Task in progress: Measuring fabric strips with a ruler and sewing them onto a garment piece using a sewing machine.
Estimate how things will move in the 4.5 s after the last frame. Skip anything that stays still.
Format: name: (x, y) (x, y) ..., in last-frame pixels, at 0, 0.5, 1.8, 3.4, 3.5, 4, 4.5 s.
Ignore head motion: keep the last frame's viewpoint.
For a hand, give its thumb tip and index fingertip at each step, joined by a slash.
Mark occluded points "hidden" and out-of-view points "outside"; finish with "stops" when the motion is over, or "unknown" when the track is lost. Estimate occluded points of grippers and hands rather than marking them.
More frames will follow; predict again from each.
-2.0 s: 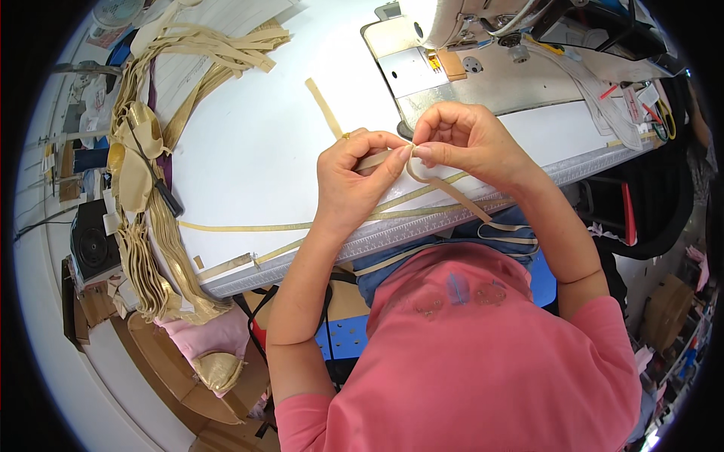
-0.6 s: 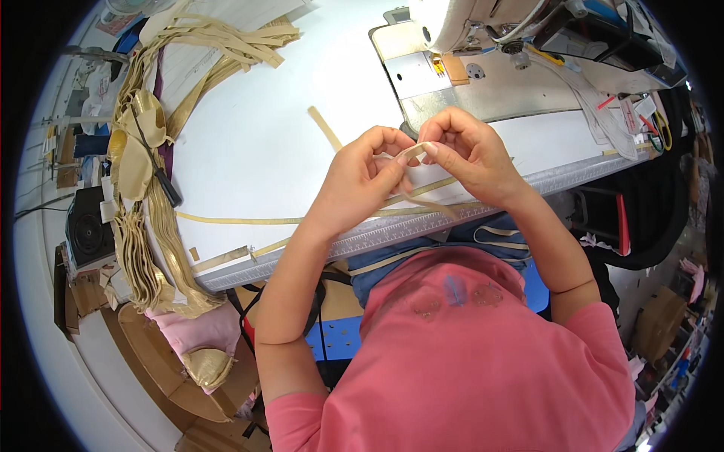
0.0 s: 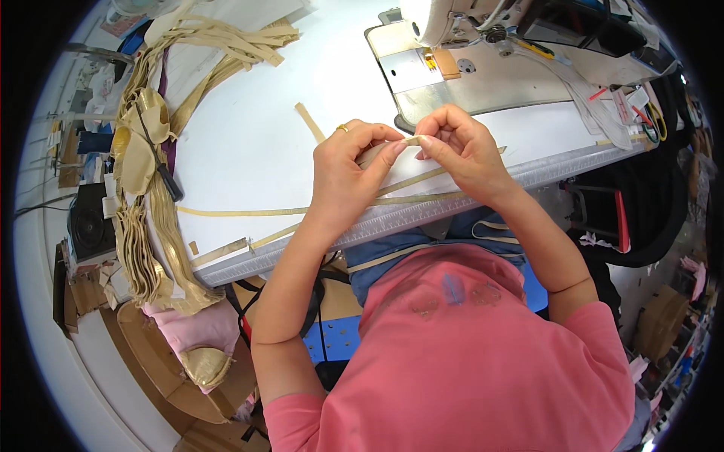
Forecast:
narrow beige fabric strap: (411, 140) (414, 104) (419, 97) (423, 76) stops
left hand: (402, 148)/(396, 138) (417, 101)/(409, 103) (411, 95)/(402, 95) (408, 83)/(414, 74) (406, 84)/(411, 75) (405, 85)/(412, 75) (407, 86)/(418, 74)
right hand: (421, 142)/(419, 133) (460, 115)/(454, 105) (456, 118)/(432, 103) (449, 108)/(439, 84) (449, 106)/(438, 83) (448, 107)/(436, 83) (452, 102)/(435, 80)

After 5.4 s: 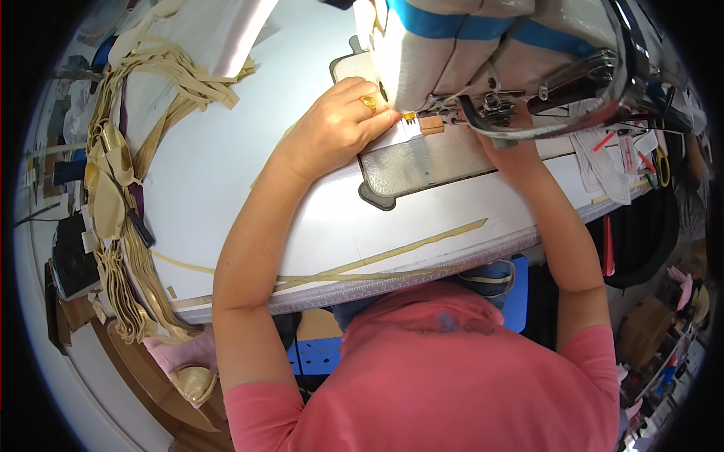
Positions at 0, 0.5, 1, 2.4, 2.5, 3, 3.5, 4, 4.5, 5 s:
narrow beige fabric strap: (403, 116) (404, 118) (407, 118) (397, 113) (396, 112) (379, 102) (349, 164) (345, 199) (372, 227) (358, 208)
left hand: (383, 124)/(395, 114) (384, 130)/(397, 117) (381, 132)/(399, 118) (378, 121)/(384, 114) (380, 119)/(383, 114) (361, 108)/(368, 103) (343, 173)/(342, 166) (328, 213)/(332, 204) (337, 242)/(354, 224) (299, 240)/(310, 220)
right hand: (462, 117)/(461, 99) (433, 137)/(439, 127) (433, 140)/(415, 125) (458, 107)/(462, 109) (456, 108)/(461, 109) (446, 113)/(446, 102) (411, 201)/(412, 197) (382, 207)/(369, 202) (435, 190)/(436, 191) (493, 152)/(495, 154)

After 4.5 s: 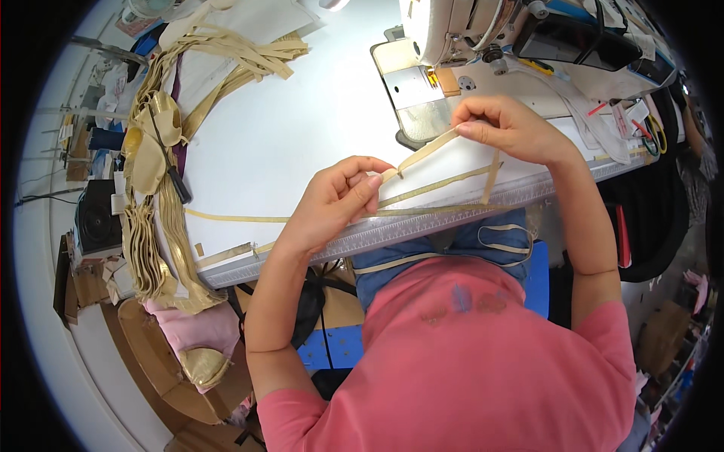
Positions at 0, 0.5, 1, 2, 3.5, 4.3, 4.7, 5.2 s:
narrow beige fabric strap: (407, 165) (394, 156) (392, 173) (397, 160) (368, 209) (394, 213) (383, 210) (372, 207)
gold fabric garment piece with beige backing: (147, 165) (147, 165) (147, 165) (147, 165) (267, 161) (279, 168) (273, 164) (267, 174)
left hand: (377, 176)/(390, 167) (341, 183)/(350, 169) (360, 172)/(362, 168) (164, 186)/(164, 182) (351, 215)/(328, 169) (326, 210)/(336, 192) (337, 217)/(322, 179) (351, 238)/(339, 210)
right hand: (458, 130)/(459, 137) (502, 110)/(504, 116) (460, 172)/(449, 154) (396, 164)/(396, 172) (364, 206)/(363, 203) (392, 204)/(387, 202) (384, 228)/(374, 225) (369, 192)/(361, 191)

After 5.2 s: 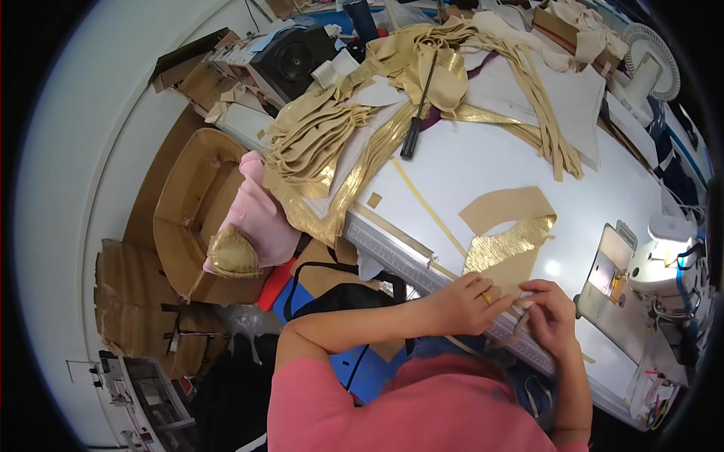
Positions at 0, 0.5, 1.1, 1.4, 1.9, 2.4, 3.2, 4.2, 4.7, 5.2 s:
narrow beige fabric strap: (523, 316) (538, 298) (534, 298) (534, 296) (533, 296) (530, 296) stops
gold fabric garment piece with beige backing: (511, 235) (517, 218) (351, 91) (379, 79) stops
gold fabric garment piece with beige backing: (441, 77) (441, 77) (441, 77) (441, 77) (441, 77) (450, 78) (455, 74) (488, 164) (518, 197) (519, 214)
black-handled screwdriver: (419, 114) (419, 114) (419, 114) (420, 111) (373, 98) (329, 89) stops
left hand: (488, 319)/(508, 299) (478, 244)/(490, 230) (296, 104)/(312, 91) (417, 119)/(411, 100) (355, 82)/(349, 76) (447, 107)/(435, 121) (448, 78)/(443, 87) (481, 206)/(467, 199) (480, 192)/(477, 186) (479, 208)/(481, 203)
right hand: (530, 307)/(528, 302) (538, 299)/(535, 297) (534, 300)/(533, 297) (534, 301)/(533, 298) (531, 301)/(531, 299) (531, 302)/(530, 297) (526, 301)/(527, 297) (527, 302)/(529, 299) (528, 301)/(534, 300) (526, 277)/(532, 273)

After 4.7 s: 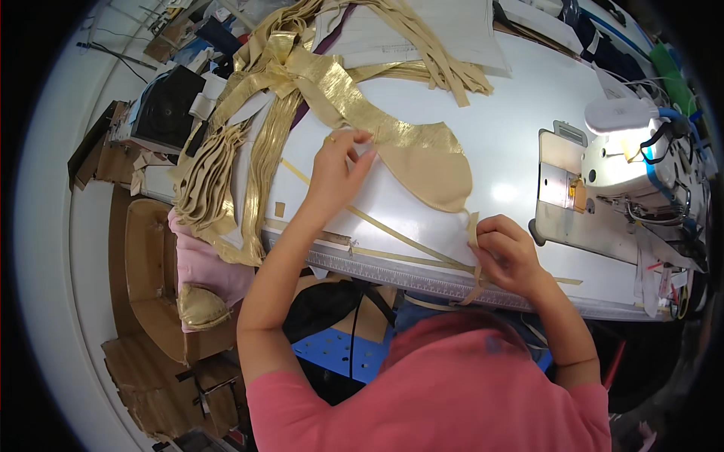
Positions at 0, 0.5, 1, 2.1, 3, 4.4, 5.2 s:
narrow beige fabric strap: (474, 244) (468, 246) (462, 246) (482, 237) (507, 267) (539, 241) (540, 237)
gold fabric garment piece with beige backing: (407, 149) (413, 169) (410, 173) (432, 197) (489, 239) (516, 262) (516, 258)
left hand: (377, 156)/(373, 150) (386, 171)/(385, 165) (363, 174)/(370, 171) (418, 247)/(431, 238) (478, 248)/(505, 216) (557, 208)/(548, 205) (542, 200)/(546, 195)
right hand: (475, 248)/(480, 245) (461, 225)/(465, 219) (452, 221)/(454, 217) (471, 194)/(475, 195) (523, 262)/(522, 255) (530, 250)/(539, 258) (533, 251)/(524, 231)

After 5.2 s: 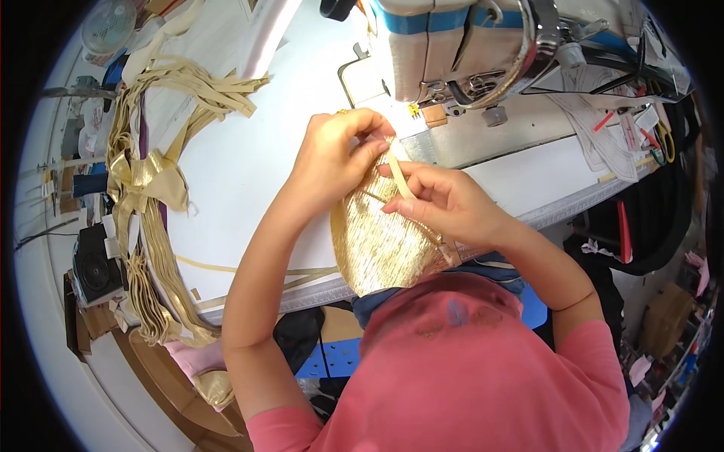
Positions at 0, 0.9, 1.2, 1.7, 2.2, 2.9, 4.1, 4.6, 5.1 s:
narrow beige fabric strap: (404, 186) (407, 173) (409, 173) (404, 168) (407, 168) (405, 166) (406, 169) (405, 170) (411, 182)
left hand: (383, 144)/(384, 136) (385, 125)/(389, 111) (382, 122)/(386, 105) (374, 123)/(380, 103) (381, 132)/(381, 120) (376, 135)/(374, 127) (380, 133)/(376, 125) (366, 144)/(362, 121) (385, 192)/(386, 147)
right hand: (401, 207)/(383, 191) (424, 187)/(408, 174) (425, 182)/(408, 165) (423, 182)/(402, 168) (418, 174)/(404, 169) (419, 175)/(406, 165) (419, 172)/(408, 164) (418, 172)/(409, 162) (424, 180)/(409, 165)

